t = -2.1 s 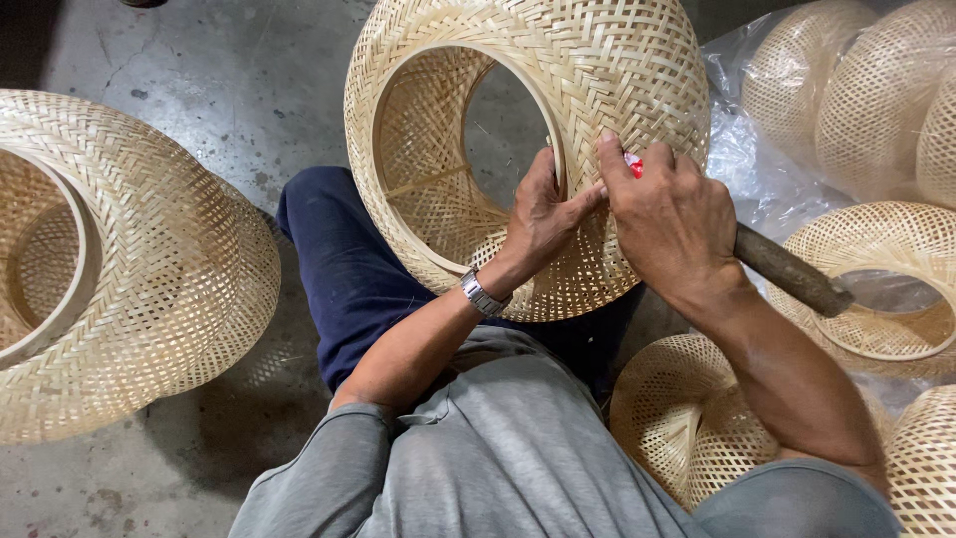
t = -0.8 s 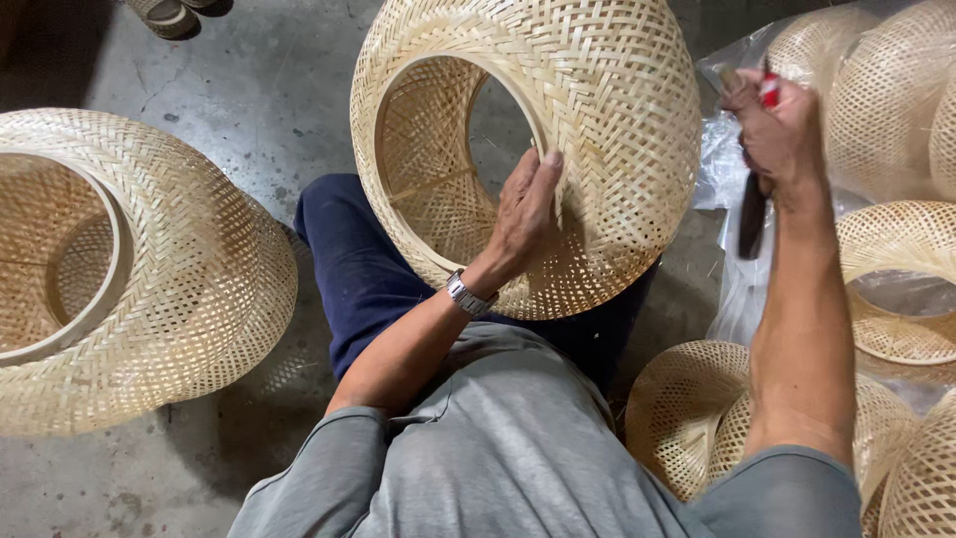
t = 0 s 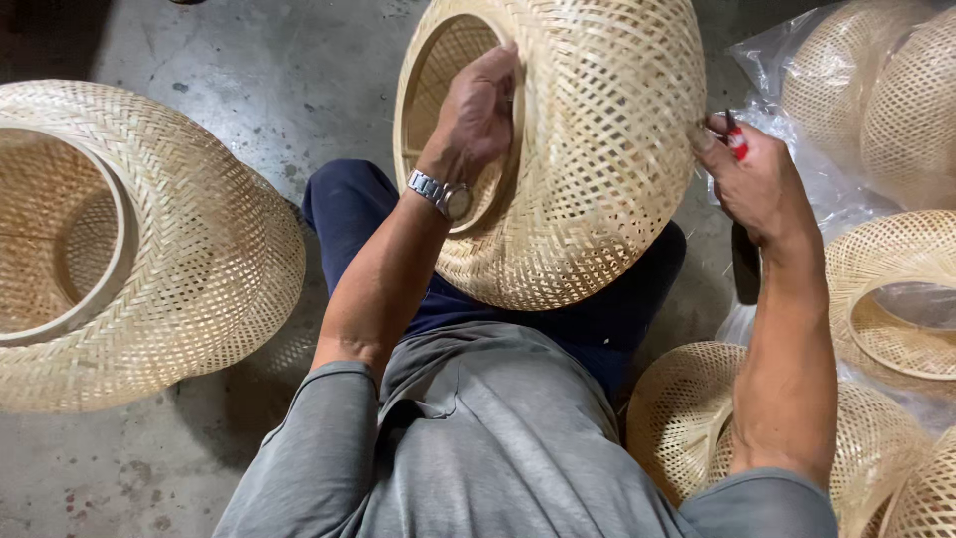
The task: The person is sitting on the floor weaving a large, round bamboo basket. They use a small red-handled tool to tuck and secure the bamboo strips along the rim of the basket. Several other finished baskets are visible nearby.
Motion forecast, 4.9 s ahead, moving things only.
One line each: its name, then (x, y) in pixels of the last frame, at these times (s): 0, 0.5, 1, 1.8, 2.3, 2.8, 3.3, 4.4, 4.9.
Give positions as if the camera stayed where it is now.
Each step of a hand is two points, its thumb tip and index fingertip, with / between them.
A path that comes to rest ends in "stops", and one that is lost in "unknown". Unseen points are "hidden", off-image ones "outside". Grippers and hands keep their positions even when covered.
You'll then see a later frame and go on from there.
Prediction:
round woven bamboo basket: (550, 123) (547, 97) (575, 112) (572, 119) (568, 120) (567, 123) (572, 117) (553, 121) (548, 120)
long-handled knife tool with red grip: (741, 182) (780, 223) (751, 139) (743, 147) (717, 234) (725, 211) (710, 248) (681, 219) (665, 212)
left hand: (511, 48)/(507, 65) (543, 16)/(568, 33) (574, 23)/(589, 46) (591, 55)/(602, 75) (573, 50)/(585, 75) (559, 76)/(572, 95) (582, 95)/(592, 84) (597, 120)/(591, 87) (599, 122)/(593, 95)
right hand: (694, 131)/(696, 137) (712, 192)/(712, 141) (637, 167)/(665, 152) (630, 183)/(652, 170) (647, 213)/(652, 209) (697, 176)/(699, 156) (682, 212)/(697, 177) (643, 179)/(651, 168) (634, 191)/(642, 162)

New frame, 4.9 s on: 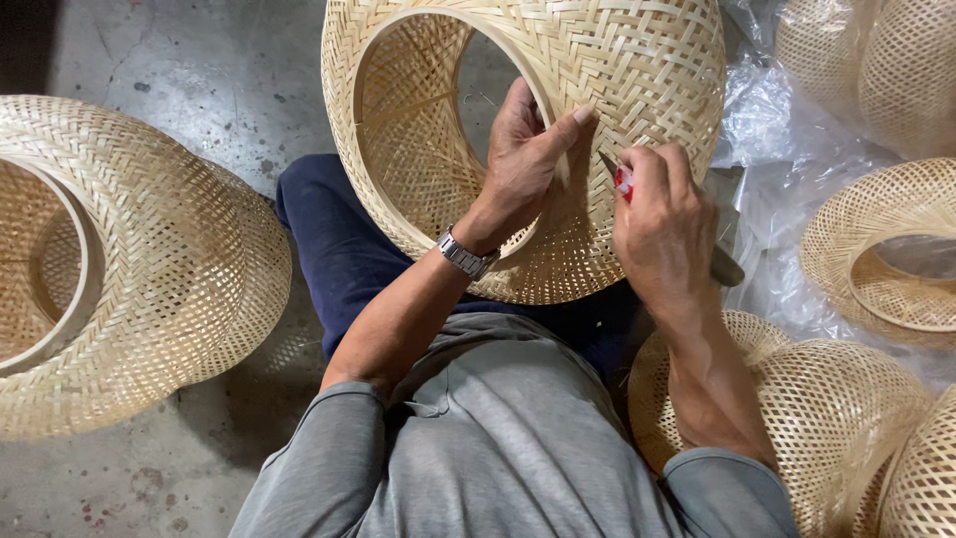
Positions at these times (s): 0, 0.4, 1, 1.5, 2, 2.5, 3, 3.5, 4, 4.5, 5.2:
round woven bamboo basket: (524, 112) (526, 112) (524, 112) (526, 114) (529, 99) (551, 103) (528, 105) (521, 107) (560, 120) (506, 70) (511, 68)
long-handled knife tool with red grip: (654, 209) (650, 212) (643, 218) (749, 187) (711, 205) (697, 202) (655, 196) (647, 189) (838, 203) (760, 243) (597, 296)
left hand: (579, 113)/(572, 81) (581, 114)/(574, 81) (579, 113)/(573, 81) (552, 100)/(559, 71) (546, 50)/(557, 26) (591, 102)/(595, 57) (595, 112)/(600, 69) (593, 121)/(598, 78) (516, 60)/(565, 71) outside (488, 18)/outside
right hand: (621, 186)/(628, 157) (628, 187)/(628, 154) (624, 182)/(625, 161) (721, 129)/(736, 129) (693, 162)/(680, 154) (652, 160)/(657, 155) (630, 162)/(642, 139) (628, 174)/(641, 146) (818, 145)/(815, 156) (741, 193)/(742, 195) (598, 253)/(571, 267)

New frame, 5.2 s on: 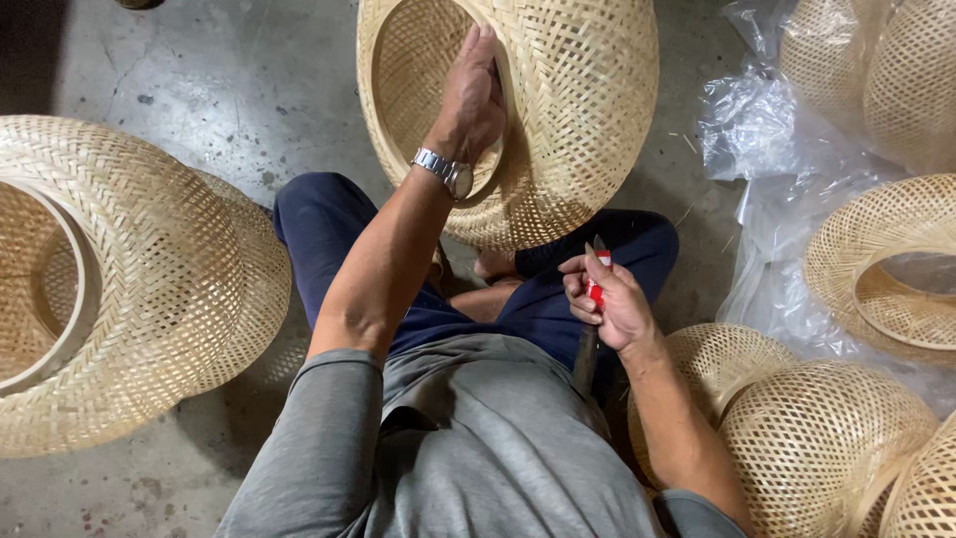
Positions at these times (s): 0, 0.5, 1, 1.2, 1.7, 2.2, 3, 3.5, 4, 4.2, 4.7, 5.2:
round woven bamboo basket: (508, 78) (494, 93) (508, 96) (512, 102) (512, 112) (508, 114) (503, 115) (505, 107) (514, 100) (519, 101) (532, 115) (523, 126)
long-handled knife tool with red grip: (595, 296) (610, 276) (633, 203) (644, 193) (643, 206) (618, 199) (633, 204) (710, 220) (668, 238) (673, 237) (726, 178) (696, 217)
left hand: (485, 30)/(502, 10) (532, 71)/(510, 20) (552, 96)/(511, 26) (567, 106)/(522, 27) (566, 117)/(521, 41) (565, 127)/(524, 54) (567, 136)/(527, 64) (489, 45)/(531, 50) (510, 47)/(543, 36) (515, 47)/(547, 28) (536, 68)/(564, 84) (544, 64)/(543, 89)
right hand: (594, 253)/(569, 268) (588, 239)/(574, 235) (596, 169)/(601, 147) (606, 154)/(618, 135) (597, 169)/(607, 144) (589, 158)/(600, 147) (607, 170)/(623, 154) (729, 162)/(709, 173) (686, 182)/(666, 165) (676, 182)/(663, 153) (753, 105)/(713, 131) (681, 167)/(673, 179)

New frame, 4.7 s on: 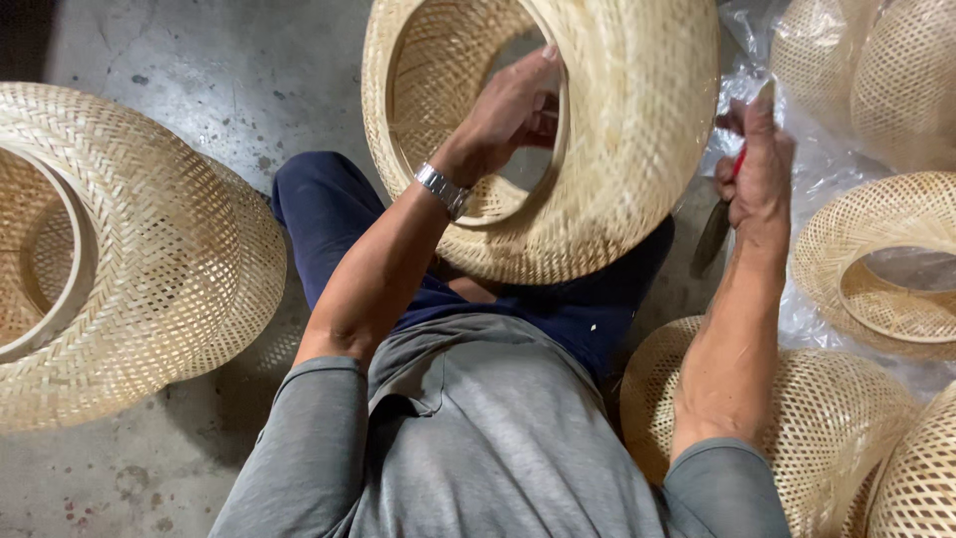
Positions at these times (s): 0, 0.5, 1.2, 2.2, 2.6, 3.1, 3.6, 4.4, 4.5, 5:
round woven bamboo basket: (541, 105) (531, 116) (549, 74) (507, 89) (506, 76) (521, 75) (508, 60) (489, 57) (497, 55) (554, 54)
long-handled knife tool with red grip: (733, 176) (701, 215) (612, 275) (629, 257) (623, 264) (621, 269) (632, 258) (571, 270) (582, 270) (676, 224)
left hand: (549, 55)/(574, 74) (556, 52)/(552, 78) (511, 23)/(511, 19) (461, 12)/(469, 36) (443, 24)/(460, 75) (457, 16)/(525, 21) (469, 8)/(499, 19) outside outside outside
right hand: (766, 103)/(721, 128) (688, 163)/(679, 176) (640, 213)/(629, 217) (647, 202)/(632, 206) (639, 211)/(622, 215) (639, 215)/(623, 217) (651, 204)/(633, 209) (599, 211)/(571, 226) (610, 209)/(590, 228) (713, 161)/(688, 190)

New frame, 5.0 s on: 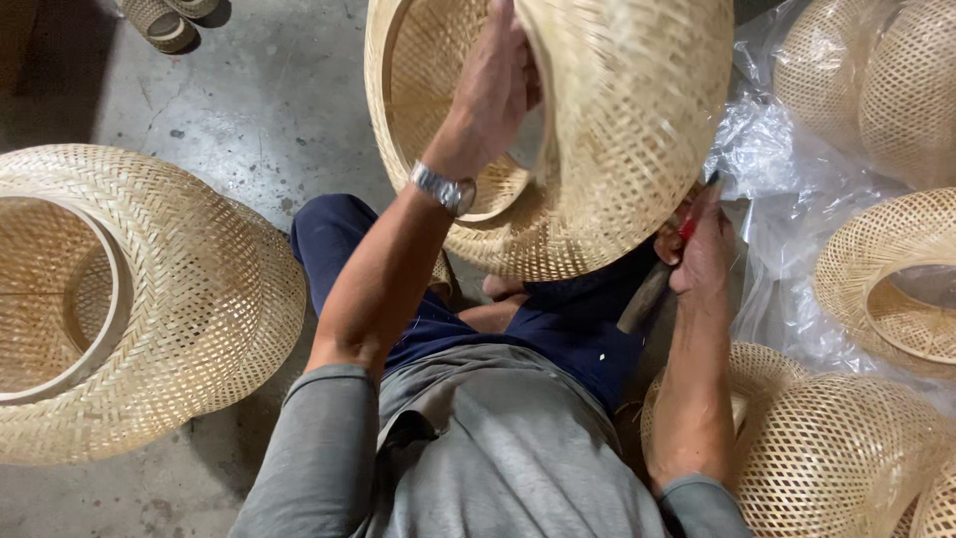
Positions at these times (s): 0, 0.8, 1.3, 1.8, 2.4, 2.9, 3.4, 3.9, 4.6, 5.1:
round woven bamboo basket: (548, 97) (496, 104) (508, 78) (508, 98) (501, 101) (514, 104) (523, 109) (529, 114) stops
long-handled knife tool with red grip: (677, 247) (621, 293) (623, 286) (605, 289) (617, 290) (636, 177) (659, 171) (641, 170) (634, 183) (662, 205)
left hand: (497, 8)/(528, 39) (450, 47)/(471, 68) (471, 66)/(488, 102) (455, 34)/(487, 63) (440, 56)/(472, 82) (460, 89)/(497, 89) (467, 94)/(500, 109) (474, 93)/(490, 130) (475, 94)/(499, 123) (466, 91)/(495, 111)
right hand: (707, 186)/(686, 214) (633, 238)/(608, 249) (643, 227)/(609, 239) (626, 230)/(586, 246) (642, 234)/(612, 240) (580, 162)/(606, 134) (606, 143)/(614, 136) (586, 161)/(594, 135) (594, 174)/(597, 143) (613, 182)/(626, 164)

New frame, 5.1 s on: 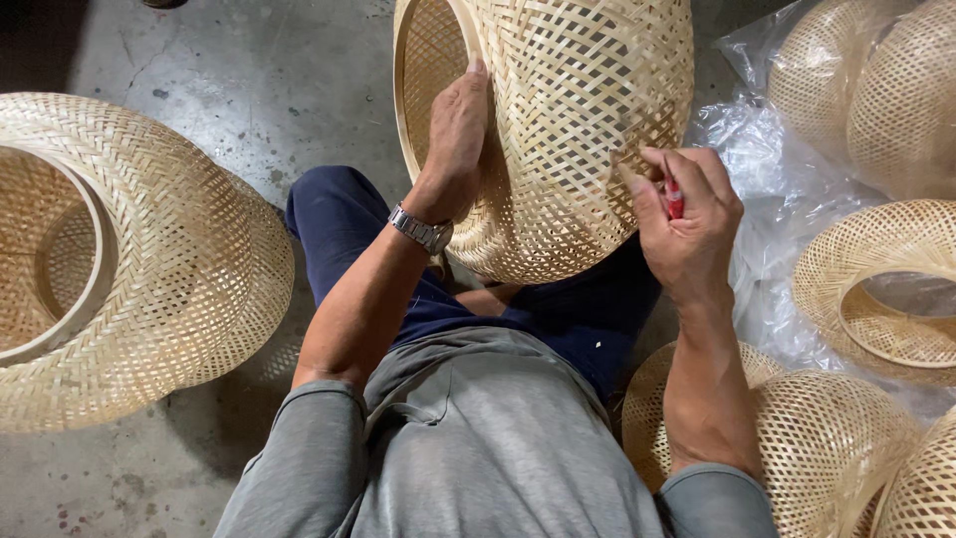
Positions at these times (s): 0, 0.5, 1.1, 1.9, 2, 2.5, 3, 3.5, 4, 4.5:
round woven bamboo basket: (544, 105) (543, 103) (560, 61) (558, 115) (560, 120) (563, 125) (557, 133) (554, 126) (574, 94) (585, 42)
long-handled knife tool with red grip: (677, 205) (620, 199) (648, 249) (708, 189) (705, 187) (707, 190) (684, 194) (683, 203) (721, 214) (609, 244)
left hand: (474, 71)/(503, 95) (476, 74)/(494, 104) (448, 40)/(466, 95) outside/(559, 18) outside/(567, 24) (582, 10)/(580, 41) (595, 28)/(588, 52) (583, 15)/(586, 33) outside/(561, 12) outside
right hand: (626, 178)/(642, 160) (570, 177)/(584, 133) (698, 178)/(661, 196) (642, 184)/(645, 154) (641, 192)/(641, 158) (641, 208)/(633, 165) (630, 213)/(626, 182) (640, 199)/(641, 161) (701, 170)/(699, 161) (646, 189)/(624, 205)

